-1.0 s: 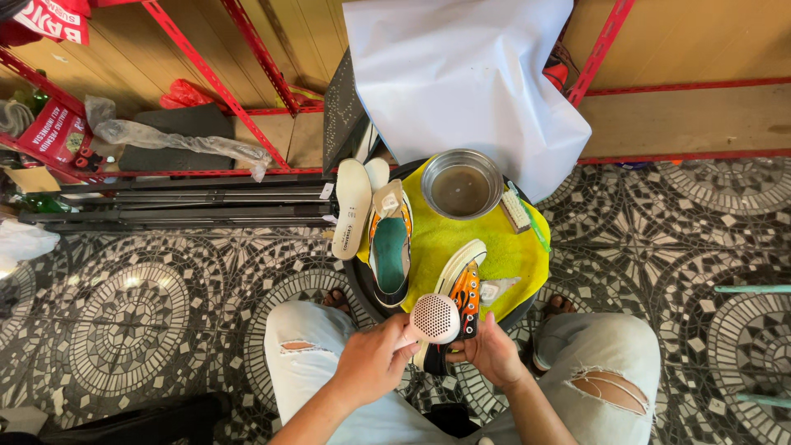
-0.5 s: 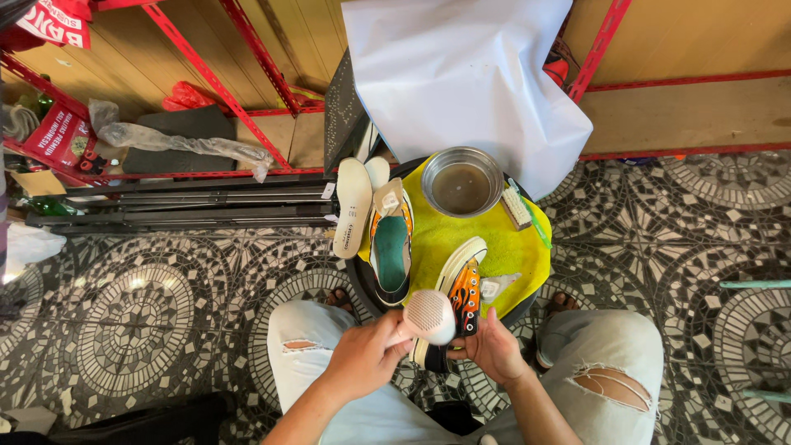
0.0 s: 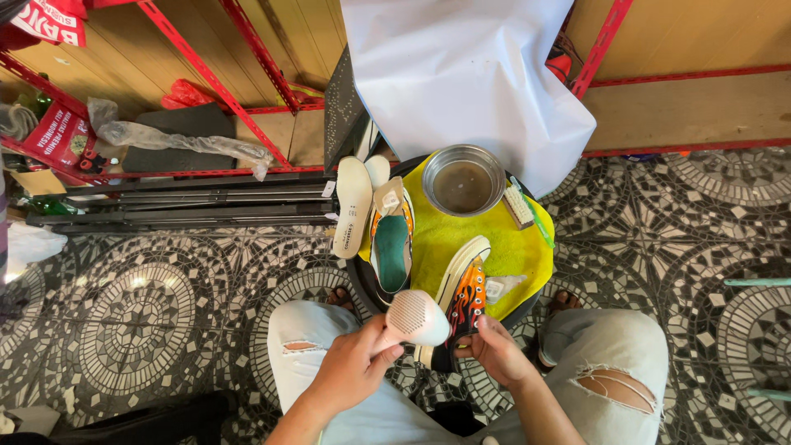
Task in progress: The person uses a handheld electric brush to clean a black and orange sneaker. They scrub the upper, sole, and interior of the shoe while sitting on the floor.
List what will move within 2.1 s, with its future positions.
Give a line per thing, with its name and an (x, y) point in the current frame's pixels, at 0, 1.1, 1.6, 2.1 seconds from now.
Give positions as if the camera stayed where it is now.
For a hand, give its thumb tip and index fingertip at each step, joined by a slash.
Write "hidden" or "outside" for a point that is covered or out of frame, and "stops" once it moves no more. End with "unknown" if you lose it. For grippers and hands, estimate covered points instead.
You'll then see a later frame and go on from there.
white and pink handheld electric device: (414, 319) (412, 313) (395, 298) (398, 271)
black and orange flame sneaker: (460, 302) (467, 268) (464, 303) (468, 296)
left hand: (399, 349)/(392, 324) (398, 347)/(390, 323) (381, 340)/(374, 314) (386, 313)/(376, 292)
right hand: (481, 317)/(462, 319) (454, 318)/(471, 305) (458, 321)/(454, 298) (452, 321)/(453, 298)

